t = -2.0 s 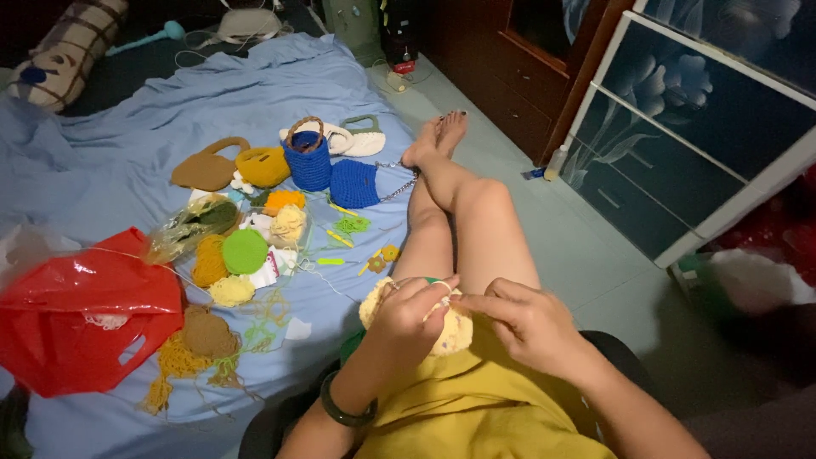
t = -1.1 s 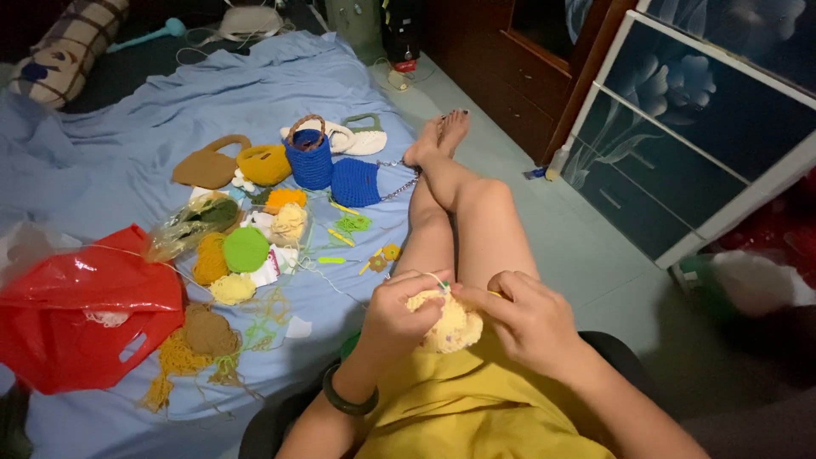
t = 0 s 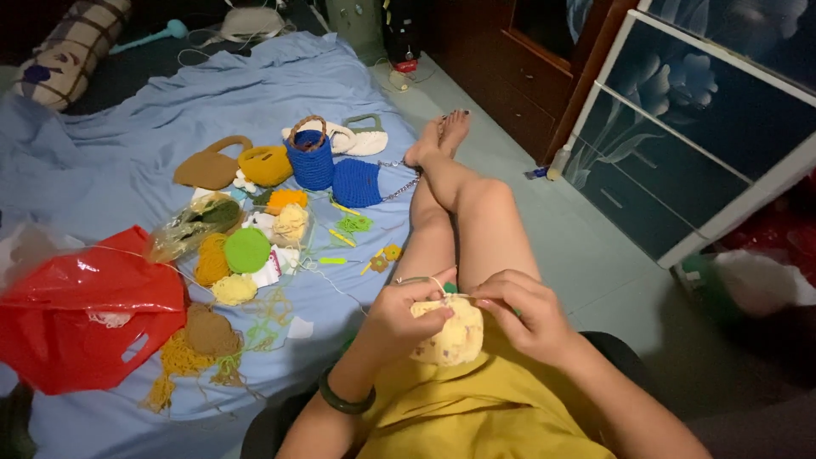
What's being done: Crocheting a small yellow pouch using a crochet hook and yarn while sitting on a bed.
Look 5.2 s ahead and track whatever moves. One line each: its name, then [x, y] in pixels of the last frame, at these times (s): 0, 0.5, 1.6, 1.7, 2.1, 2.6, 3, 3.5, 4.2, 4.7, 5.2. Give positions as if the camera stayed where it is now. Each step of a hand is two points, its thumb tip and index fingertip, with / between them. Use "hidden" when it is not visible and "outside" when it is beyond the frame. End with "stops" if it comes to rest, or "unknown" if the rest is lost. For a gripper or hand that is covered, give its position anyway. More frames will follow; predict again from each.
small pale yellow speckled crochet pouch: [451, 334] [441, 355] [449, 339] [451, 335] [449, 307] [451, 312] [458, 317] [456, 311] [458, 358] [451, 368] [461, 354]
yellow-handled metal crochet hook: [473, 298] [474, 312] [465, 307] [465, 304] hidden hidden hidden [465, 301] [474, 315] [485, 323] [474, 319]
left hand: [452, 312]/[440, 305] [451, 336]/[468, 304] [452, 318]/[453, 314] [455, 316]/[454, 310] [447, 286]/[451, 280] [439, 297]/[436, 303] [443, 302]/[456, 287] [449, 294]/[449, 306] [461, 342]/[460, 325] [449, 349]/[455, 337] [461, 336]/[462, 316]
right hand: [477, 301]/[469, 296] [499, 303]/[480, 314] [497, 314]/[466, 309] [496, 316]/[463, 308] [483, 301]/[454, 291] [503, 303]/[459, 287] [494, 308]/[456, 290] [483, 307]/[460, 297] [497, 310]/[486, 316] [502, 316]/[489, 324] [485, 316]/[454, 308]

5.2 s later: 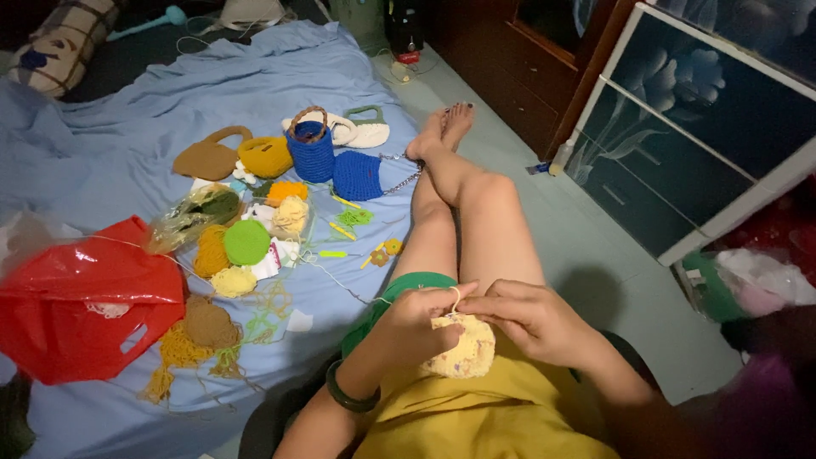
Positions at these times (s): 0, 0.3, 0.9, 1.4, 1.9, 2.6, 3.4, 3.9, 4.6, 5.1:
small pale yellow speckled crochet pouch: [464, 349] [460, 342] [456, 349] [464, 305] [460, 288] [472, 252] [459, 258] [470, 259] [483, 339] [477, 348]
yellow-handled metal crochet hook: [478, 315] [476, 300] [505, 313] [517, 284] [522, 266] [543, 251] [527, 259] [534, 254] [511, 309] [508, 325]
left hand: [464, 332]/[465, 311] [466, 322]/[462, 305] [423, 347]/[440, 297] [435, 304]/[443, 270] [424, 280]/[417, 250] [462, 309]/[456, 301] [491, 325]/[500, 286] [495, 321]/[481, 274] [462, 311]/[474, 307] [481, 333]/[473, 330]
right hand: [489, 312]/[458, 304] [482, 307]/[466, 295] [497, 339]/[488, 331] [498, 295]/[503, 301] [500, 278]/[510, 267] [517, 262]/[517, 234] [505, 265]/[497, 244] [512, 262]/[503, 241] [494, 318]/[489, 319] [486, 341]/[488, 319]

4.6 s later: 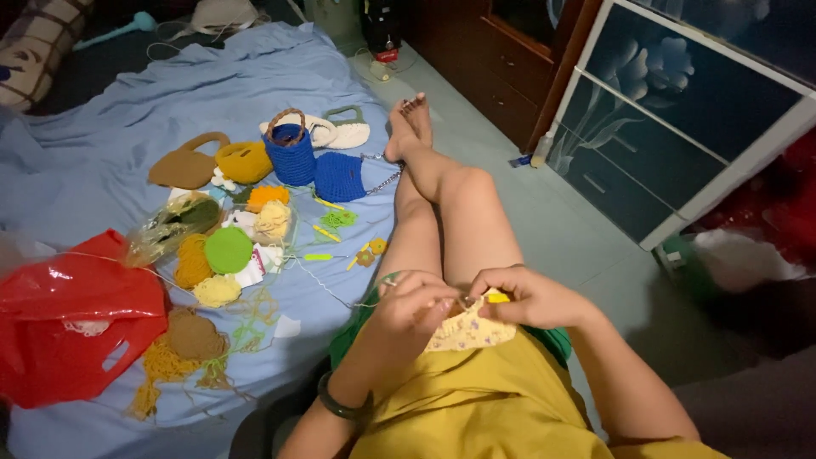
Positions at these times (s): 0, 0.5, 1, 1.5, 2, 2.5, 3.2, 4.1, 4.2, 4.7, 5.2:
small pale yellow speckled crochet pouch: [468, 329] [463, 338] [460, 329] [461, 313] [449, 329] [443, 327] [443, 304] [440, 307] [440, 308] [440, 325] [442, 293]
yellow-handled metal crochet hook: [495, 298] [492, 314] [489, 296] [483, 280] [470, 287] [461, 291] [447, 280] [483, 279] [480, 279] [454, 289] [461, 285]
left hand: [446, 303]/[457, 298] [466, 323]/[459, 321] [427, 296]/[447, 303] [451, 294]/[455, 271] [448, 305]/[452, 253] [438, 303]/[446, 259] [433, 282]/[449, 258] [437, 286]/[425, 236] [436, 286]/[428, 240] [435, 295]/[440, 268] [455, 286]/[455, 257]
right hand: [479, 308]/[474, 309] [472, 332]/[473, 309] [472, 310]/[462, 305] [464, 290]/[460, 280] [471, 292]/[452, 279] [476, 294]/[448, 287] [489, 297]/[454, 288] [479, 287]/[455, 274] [475, 289]/[455, 275] [483, 296]/[453, 288] [471, 289]/[458, 269]

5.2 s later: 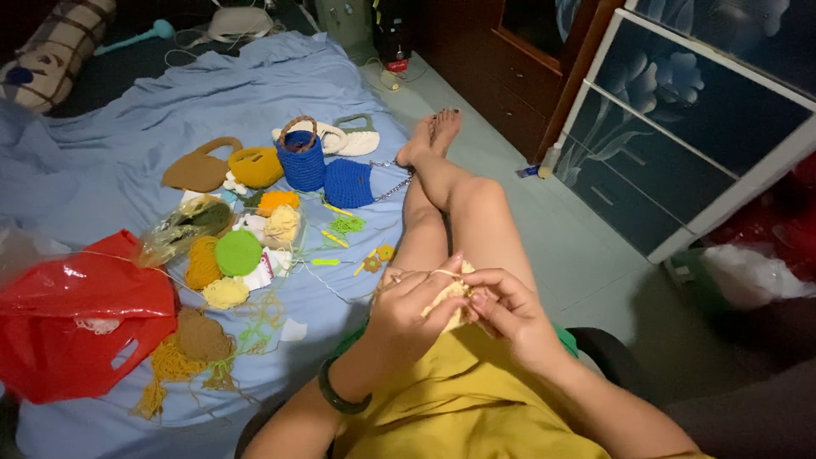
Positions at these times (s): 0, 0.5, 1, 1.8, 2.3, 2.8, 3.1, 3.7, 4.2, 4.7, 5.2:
small pale yellow speckled crochet pouch: [450, 302] [453, 295] [441, 345] [439, 356] [435, 347] [447, 326] [462, 268] [443, 324] [454, 294] [438, 346] [428, 367]
yellow-handled metal crochet hook: [469, 295] [471, 297] [467, 301] [474, 315] [458, 311] [463, 298] [465, 292] [467, 297] [467, 297] [464, 301] [471, 318]
left hand: [464, 296]/[464, 266] [454, 293]/[458, 292] [450, 321]/[456, 265] [444, 329]/[466, 283] [442, 321]/[459, 292] [438, 304]/[457, 281] [454, 284]/[458, 272] [435, 301]/[443, 296] [453, 291]/[455, 258] [449, 314]/[453, 291] [435, 335]/[461, 298]
right hand: [478, 299]/[466, 278] [476, 302]/[458, 283] [483, 304]/[473, 299] [489, 313]/[464, 308] [489, 309]/[455, 308] [498, 317]/[457, 300] [472, 297]/[464, 276] [489, 302]/[466, 295] [475, 299]/[456, 286] [485, 302]/[471, 302] [493, 309]/[476, 317]

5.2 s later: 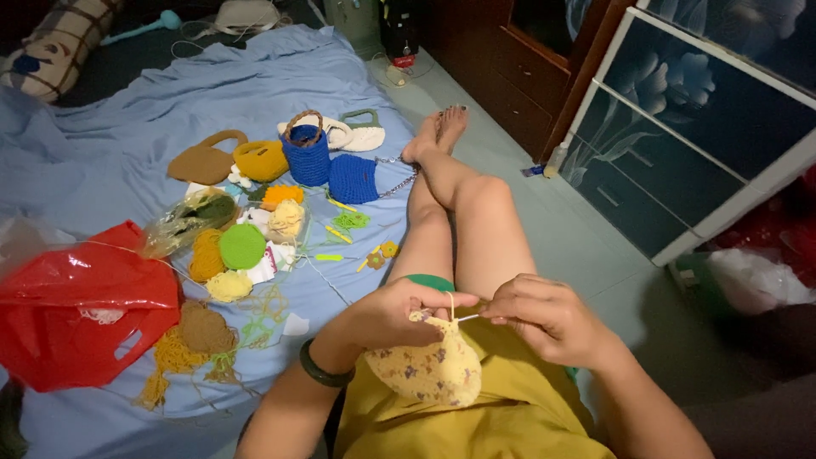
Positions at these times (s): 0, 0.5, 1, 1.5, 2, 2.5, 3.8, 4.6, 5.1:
small pale yellow speckled crochet pouch: [431, 365] [431, 362] [437, 353] [440, 351] [438, 343] [468, 265] [457, 303] [437, 364] [443, 358]
yellow-handled metal crochet hook: [476, 316] [474, 314] [481, 312] [458, 314] [464, 302] [470, 291] [476, 296] [480, 316] [480, 313]
left hand: [439, 333]/[465, 296] [439, 331]/[466, 293] [445, 329]/[463, 311] [453, 328]/[457, 314] [438, 316]/[463, 295] [455, 286]/[452, 280] [456, 298]/[454, 304] [448, 329]/[484, 302] [446, 333]/[480, 303]
right hand: [498, 308]/[481, 315] [500, 308]/[480, 312] [499, 310]/[476, 310] [490, 312]/[451, 312] [501, 314]/[460, 314] [478, 291]/[470, 290] [486, 301]/[473, 288] [513, 303]/[489, 314] [509, 305]/[485, 313]

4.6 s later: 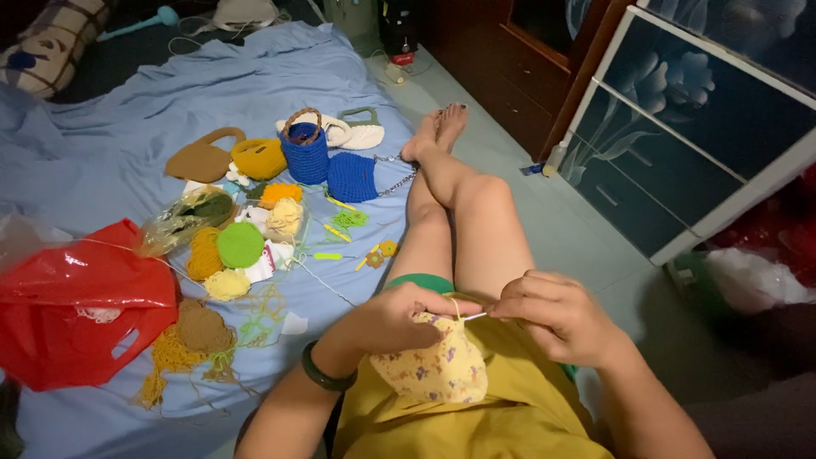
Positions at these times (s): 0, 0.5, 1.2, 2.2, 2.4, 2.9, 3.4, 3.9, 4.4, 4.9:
small pale yellow speckled crochet pouch: [437, 363] [443, 357] [447, 350] [447, 322] [452, 278] [447, 314] [457, 300] [451, 322] [452, 343] [449, 350]
yellow-handled metal crochet hook: [481, 315] [480, 313] [488, 308] hidden hidden [475, 286] [474, 295] [473, 290] [473, 305] [483, 316]
left hand: [448, 328]/[484, 301] [446, 332]/[480, 302] [452, 329]/[472, 310] [451, 308]/[459, 293] [452, 288]/[460, 278] [451, 293]/[455, 264] [452, 291]/[458, 277] [461, 310]/[458, 275] [452, 324]/[455, 315] [442, 332]/[460, 322]
right hand: [513, 302]/[489, 313] [509, 304]/[486, 312] [509, 301]/[481, 303] [508, 312]/[466, 300] [489, 299]/[458, 278] [491, 293]/[474, 284] [486, 297]/[461, 280] [493, 299]/[479, 293] [499, 302]/[484, 303] [505, 307]/[482, 312]

